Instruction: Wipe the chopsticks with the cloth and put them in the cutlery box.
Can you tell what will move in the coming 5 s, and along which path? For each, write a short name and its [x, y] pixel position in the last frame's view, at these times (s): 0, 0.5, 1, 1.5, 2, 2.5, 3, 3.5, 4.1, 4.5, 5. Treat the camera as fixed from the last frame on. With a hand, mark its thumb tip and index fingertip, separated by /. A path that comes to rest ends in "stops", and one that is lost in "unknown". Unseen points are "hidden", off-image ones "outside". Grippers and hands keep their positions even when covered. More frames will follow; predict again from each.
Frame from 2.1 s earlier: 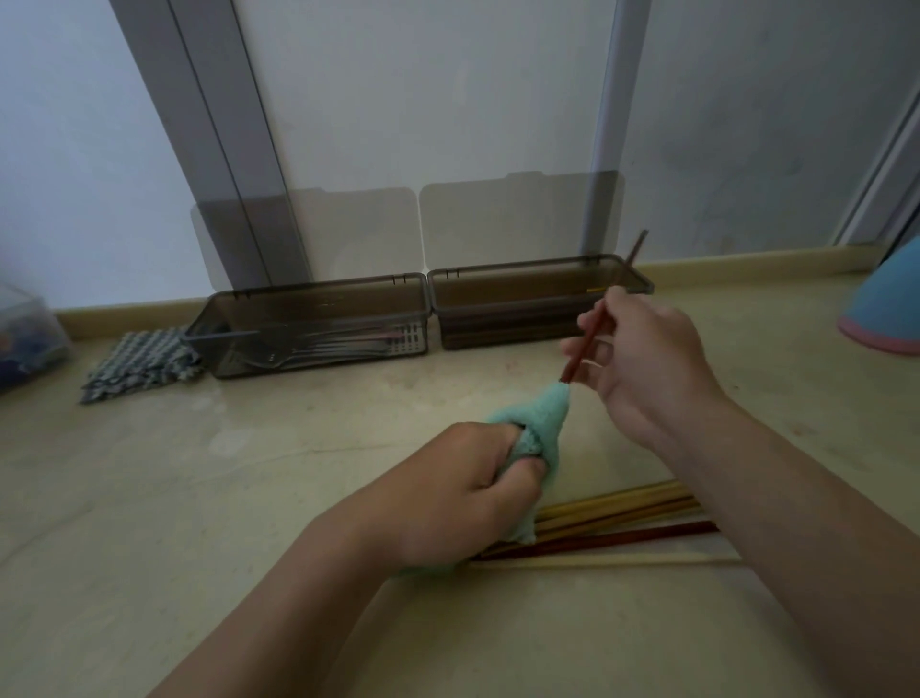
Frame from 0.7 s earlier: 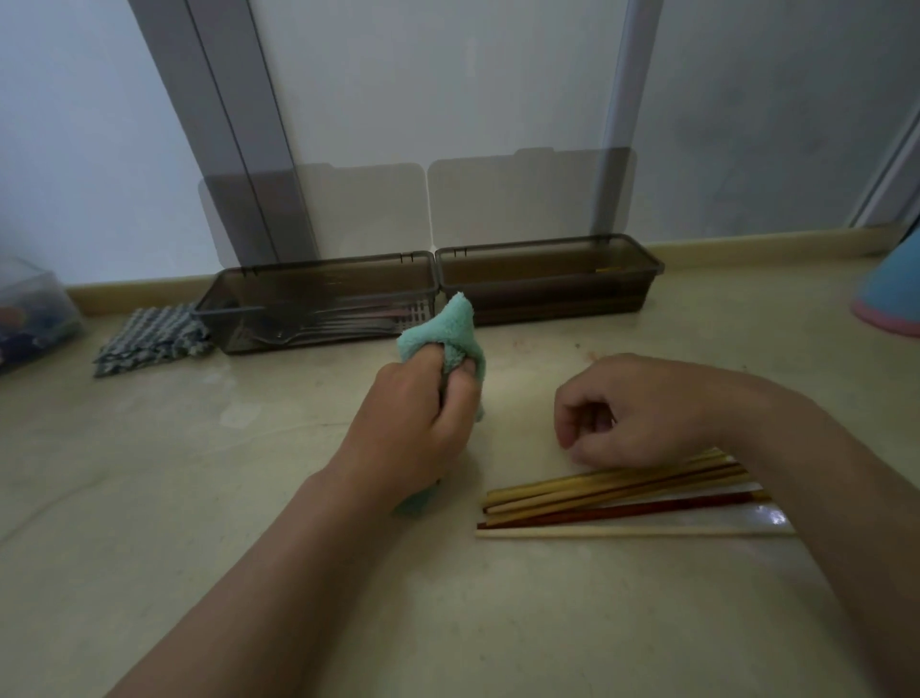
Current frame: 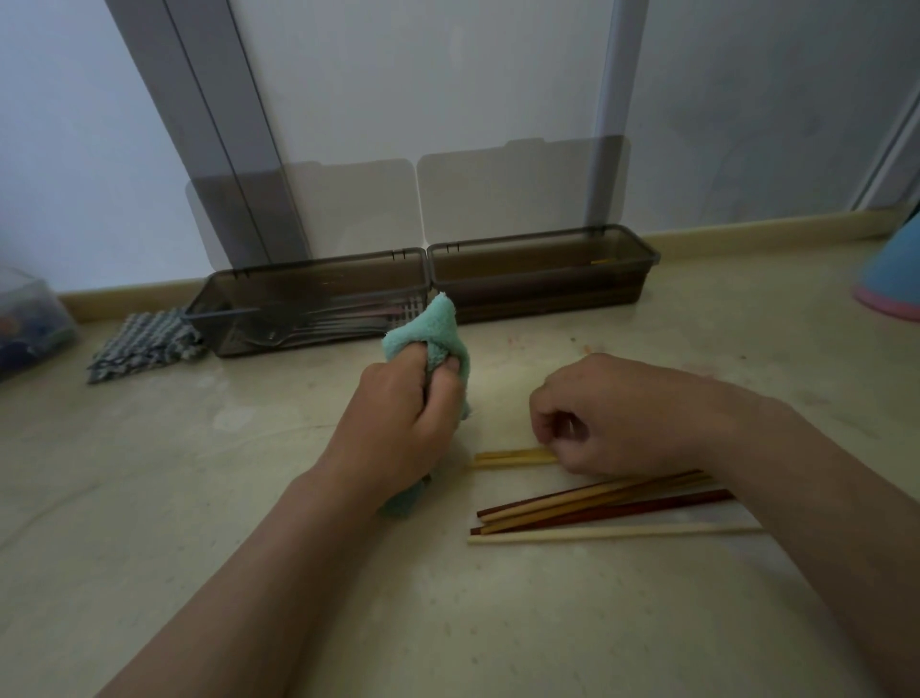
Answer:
green cloth: [433, 350] [431, 350] [432, 368] [407, 379] [433, 357] [507, 376] [506, 395] [454, 382] [442, 374] [422, 368] [413, 373]
yellow bamboo chopstick: [604, 455] [603, 447] [566, 389] [519, 394] [434, 339] [509, 358] [609, 300] [563, 242] hidden hidden hidden
yellow bamboo chopstick: [604, 448] [603, 450] [611, 453] [611, 453] [611, 453] [611, 453] [611, 453] [611, 453] [611, 453] [590, 382] [551, 361]
left hand: [453, 363]/[450, 391] [451, 361]/[450, 387] [426, 324]/[447, 341] [371, 316]/[400, 334] [417, 315]/[446, 343] [526, 373]/[525, 415] [530, 396]/[514, 435] [464, 360]/[469, 393] [447, 344]/[455, 380] [417, 329]/[442, 351] [399, 308]/[430, 327]
right hand: [546, 449]/[533, 449] [561, 444]/[555, 445] [504, 373]/[495, 368] [481, 385]/[474, 408] [484, 390]/[484, 420] [524, 301]/[501, 324] [647, 251]/[625, 260] [547, 245]/[515, 245] [549, 386]/[541, 387] [543, 370]/[545, 381] [513, 347]/[511, 356]

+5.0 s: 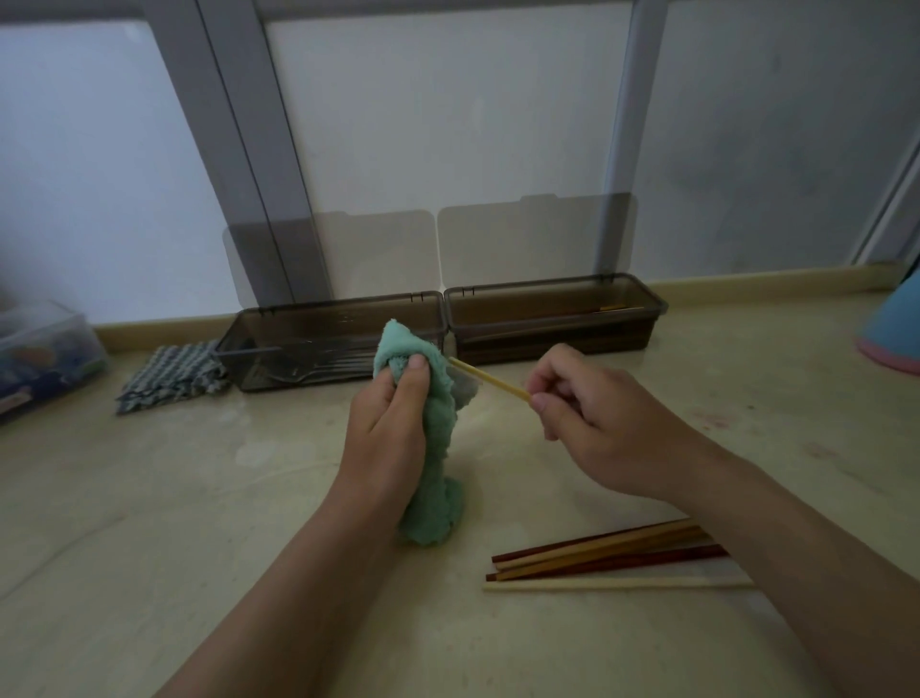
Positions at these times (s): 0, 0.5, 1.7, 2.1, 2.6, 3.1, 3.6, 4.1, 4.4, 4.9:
green cloth: [434, 417] [404, 411] [486, 414] [520, 468] [476, 436] [465, 442] [446, 441] [442, 437] [462, 442] [417, 417]
yellow bamboo chopstick: [568, 413] [536, 413] [489, 407] [585, 381] [576, 256] [565, 315] hidden hidden hidden hidden
red chopstick with gold end: [630, 530] [630, 530] [630, 530] [630, 530] [630, 530] [630, 530] [630, 530] [635, 471] [594, 453] [541, 436]
left hand: [422, 356]/[450, 374] [374, 343]/[402, 363] [516, 411]/[521, 452] [545, 459]/[520, 496] [491, 409]/[484, 451] [480, 402]/[472, 442] [455, 387]/[460, 424] [445, 378]/[476, 399] [463, 380]/[500, 400] [395, 353]/[424, 371]
right hand: [529, 395]/[528, 404] [526, 408]/[520, 430] [534, 353]/[518, 384] [619, 315]/[594, 331] [581, 229]/[555, 229] [569, 302]/[550, 296] [558, 536]/[550, 532] [556, 449]/[554, 455] [514, 424]/[508, 427] [493, 426]/[493, 455]

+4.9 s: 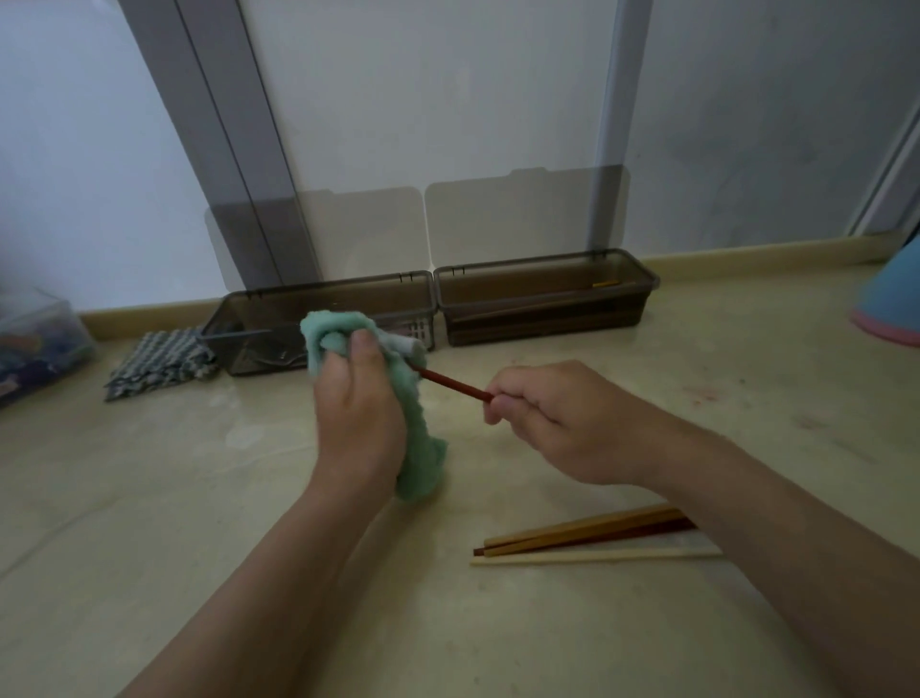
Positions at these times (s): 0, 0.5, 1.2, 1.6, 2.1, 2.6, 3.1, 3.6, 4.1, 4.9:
green cloth: [402, 396] [427, 385] [514, 417] [488, 429] [468, 419] [458, 412] [449, 417] [449, 416] [445, 421] [415, 401]
red chopstick with gold end: [525, 410] [438, 378] [551, 343] [614, 273] [575, 280] hidden hidden hidden hidden hidden
yellow bamboo chopstick: hidden hidden hidden hidden hidden [621, 516] [621, 516] [610, 491] [581, 404] [544, 403]
brown wooden chopstick: [625, 515] [625, 515] [625, 515] [625, 515] [625, 515] [625, 515] [625, 515] [603, 510] [643, 491] [643, 491]
brown wooden chopstick: [625, 524] [625, 524] [625, 524] [625, 524] [625, 524] [625, 524] [625, 524] [635, 546] [813, 651] [813, 651]
left hand: [378, 331]/[409, 348] [410, 337]/[438, 359] [527, 424]/[514, 469] [502, 404]/[488, 448] [481, 397]/[470, 439] [464, 379]/[463, 422] [453, 377]/[454, 421] [451, 374]/[451, 419] [448, 356]/[474, 381] [391, 326]/[425, 339]
right hand: [480, 403]/[479, 431] [480, 406]/[483, 440] [580, 292]/[562, 301] [607, 273]/[594, 259] [552, 281]/[520, 288] [556, 373]/[544, 374] [551, 518]/[539, 513] [541, 495]/[540, 495] [517, 383]/[514, 386] [516, 385]/[491, 374]

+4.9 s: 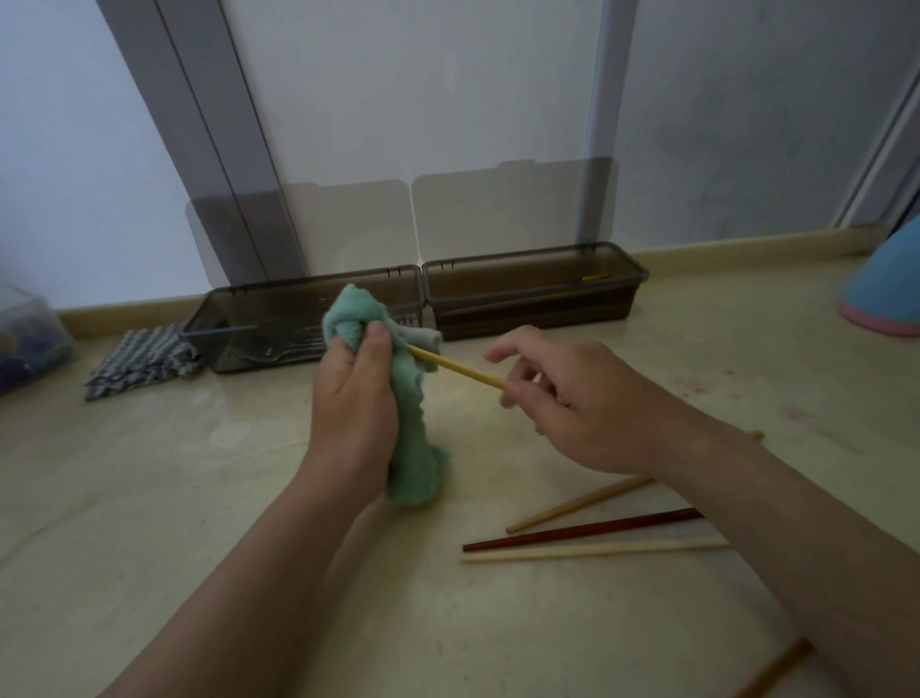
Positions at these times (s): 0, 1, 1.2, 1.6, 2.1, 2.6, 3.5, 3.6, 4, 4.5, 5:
green cloth: [402, 396] [445, 370] [449, 386] [506, 427] [495, 416] [458, 430] [438, 418] [438, 424] [427, 430] [431, 420] [405, 399]
yellow bamboo chopstick: [532, 396] [411, 327] [449, 357] [519, 406] [559, 351] [626, 308] [543, 293] hidden hidden hidden hidden
brown wooden chopstick: [632, 484] [632, 484] [632, 484] [632, 484] [632, 484] [632, 484] [632, 484] [632, 484] [632, 484] [610, 401] [537, 395]
left hand: [377, 320]/[412, 333] [470, 355]/[489, 386] [477, 365]/[495, 395] [532, 445]/[514, 479] [512, 426]/[491, 470] [489, 397]/[487, 443] [446, 362]/[466, 391] [446, 360]/[470, 387] [433, 358]/[460, 381] [422, 343]/[466, 363] [380, 322]/[410, 334]
right hand: [505, 379]/[479, 367] [486, 401]/[505, 437] [507, 347]/[515, 384] [537, 309]/[526, 325] [604, 275]/[590, 285] [621, 280]/[591, 281] [556, 286]/[530, 287] [551, 319]/[536, 325] [562, 498]/[554, 487] [545, 379]/[545, 389] [508, 387]/[502, 401]

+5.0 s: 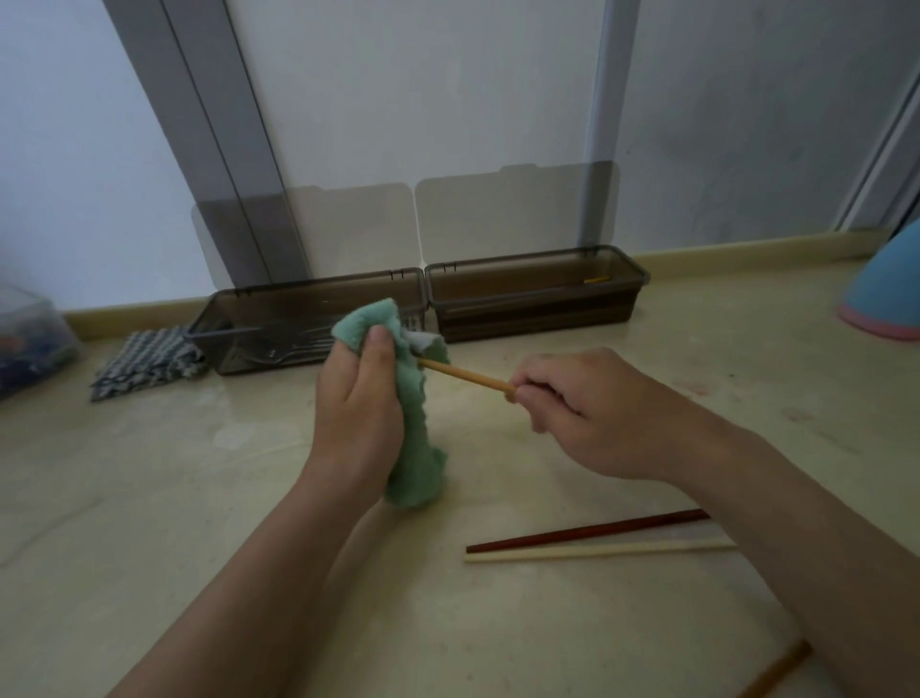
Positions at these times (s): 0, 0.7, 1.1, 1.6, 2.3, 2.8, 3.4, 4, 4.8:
green cloth: [408, 400] [408, 383] [454, 384] [462, 386] [455, 433] [444, 424] [436, 436] [433, 430] [426, 419]
brown wooden chopstick: [539, 396] [491, 400] [435, 350] [440, 309] [611, 271] [581, 282] hidden hidden hidden
red chopstick with gold end: [621, 525] [621, 525] [621, 525] [621, 525] [621, 525] [621, 525] [621, 525] [621, 512] [560, 403]
left hand: [384, 324]/[414, 336] [379, 321]/[420, 346] [437, 339]/[470, 379] [474, 358]/[493, 398] [463, 370]/[469, 415] [440, 367]/[448, 407] [433, 367]/[443, 404] [430, 364]/[442, 400] [412, 339]/[446, 366]
right hand: [511, 388]/[504, 402] [499, 408]/[492, 433] [477, 399]/[488, 439] [483, 402]/[502, 431] [611, 269]/[587, 277] [563, 288]/[522, 292] [544, 450]/[538, 447] [580, 514]/[570, 518] [513, 383]/[507, 376]

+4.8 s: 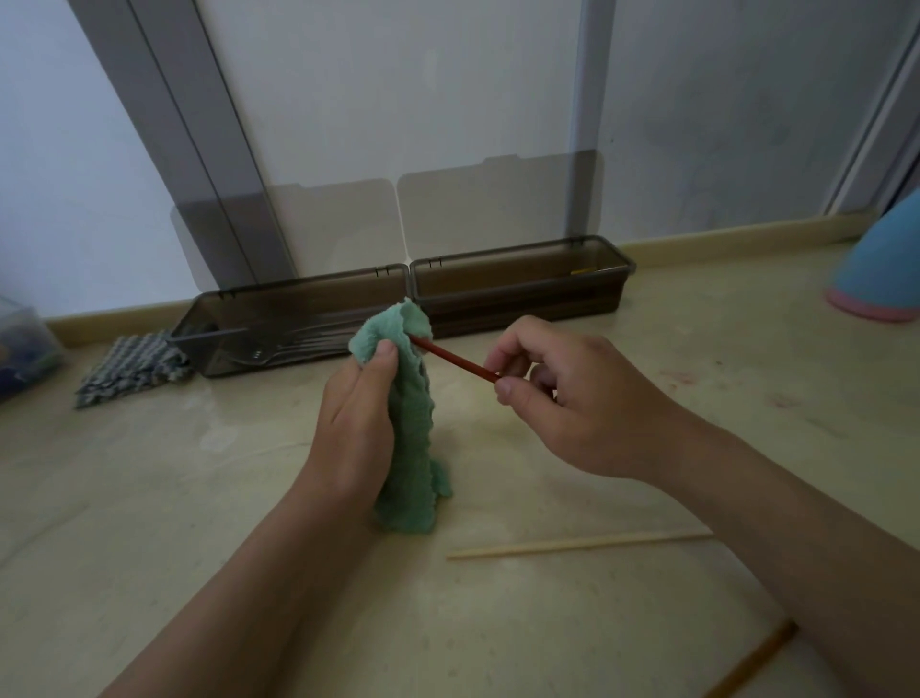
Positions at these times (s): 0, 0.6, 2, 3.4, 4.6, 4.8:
green cloth: [407, 417] [412, 414] [429, 395] [483, 510] [429, 423] [431, 423]
red chopstick with gold end: [539, 397] [530, 399] [474, 390] [532, 327] hidden hidden
left hand: [390, 337]/[426, 363] [401, 375]/[431, 358] [386, 319]/[436, 348] [523, 426]/[499, 471] [419, 373]/[433, 348] [422, 376]/[437, 350]
right hand: [493, 378]/[486, 371] [495, 381]/[484, 377] [467, 400]/[453, 397] [544, 280]/[528, 298] [535, 289]/[511, 291] [573, 539]/[564, 511]

